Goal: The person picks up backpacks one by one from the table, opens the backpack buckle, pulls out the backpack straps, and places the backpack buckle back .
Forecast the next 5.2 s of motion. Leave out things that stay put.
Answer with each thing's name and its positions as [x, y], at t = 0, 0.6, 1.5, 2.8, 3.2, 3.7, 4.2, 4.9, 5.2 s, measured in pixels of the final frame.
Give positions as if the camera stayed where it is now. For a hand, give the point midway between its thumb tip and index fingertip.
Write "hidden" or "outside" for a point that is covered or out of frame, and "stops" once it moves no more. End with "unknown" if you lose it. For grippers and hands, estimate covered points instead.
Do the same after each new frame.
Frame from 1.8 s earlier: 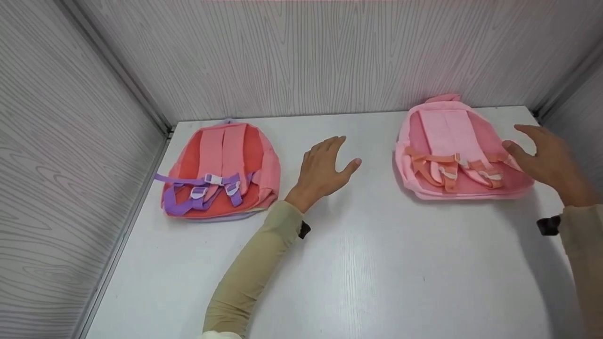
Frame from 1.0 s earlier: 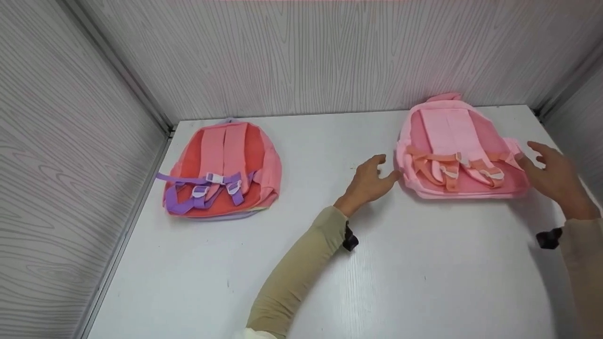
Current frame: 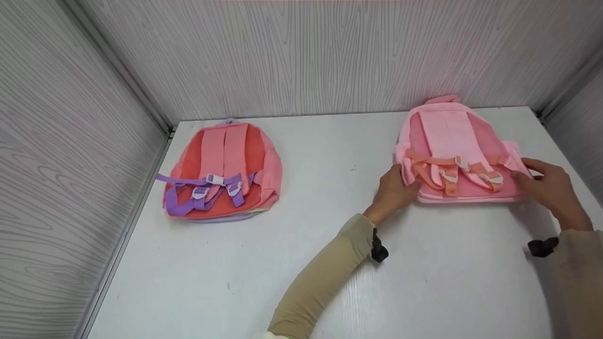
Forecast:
light pink backpack with orange straps: [457, 153] [443, 158] [416, 168] [384, 181] [373, 188] [364, 199] stops
left hand: [409, 168] [398, 176] [370, 186] [335, 201] [323, 209] [310, 220] [305, 223] [320, 208] [341, 208]
right hand: [515, 160] [499, 164] [470, 176] [435, 195] [422, 207] [411, 219] [410, 223] [385, 210] [370, 212]

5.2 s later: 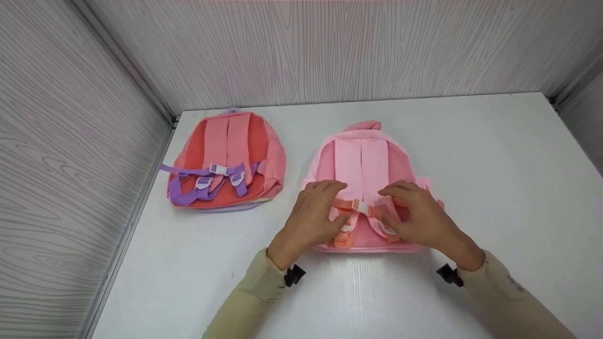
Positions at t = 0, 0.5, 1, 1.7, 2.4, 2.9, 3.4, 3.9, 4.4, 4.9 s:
left hand: [344, 197] [355, 202] [353, 202] [354, 205] [354, 204] [353, 204] [351, 203] stops
right hand: [374, 202] [359, 205] [357, 206] [358, 205] [359, 204] stops

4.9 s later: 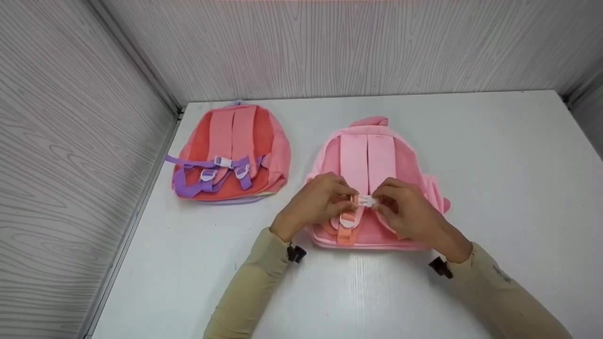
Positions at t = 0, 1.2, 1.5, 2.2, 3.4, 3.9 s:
right hand: [368, 201] [367, 208] [367, 211] [359, 200] [356, 195] [357, 195]

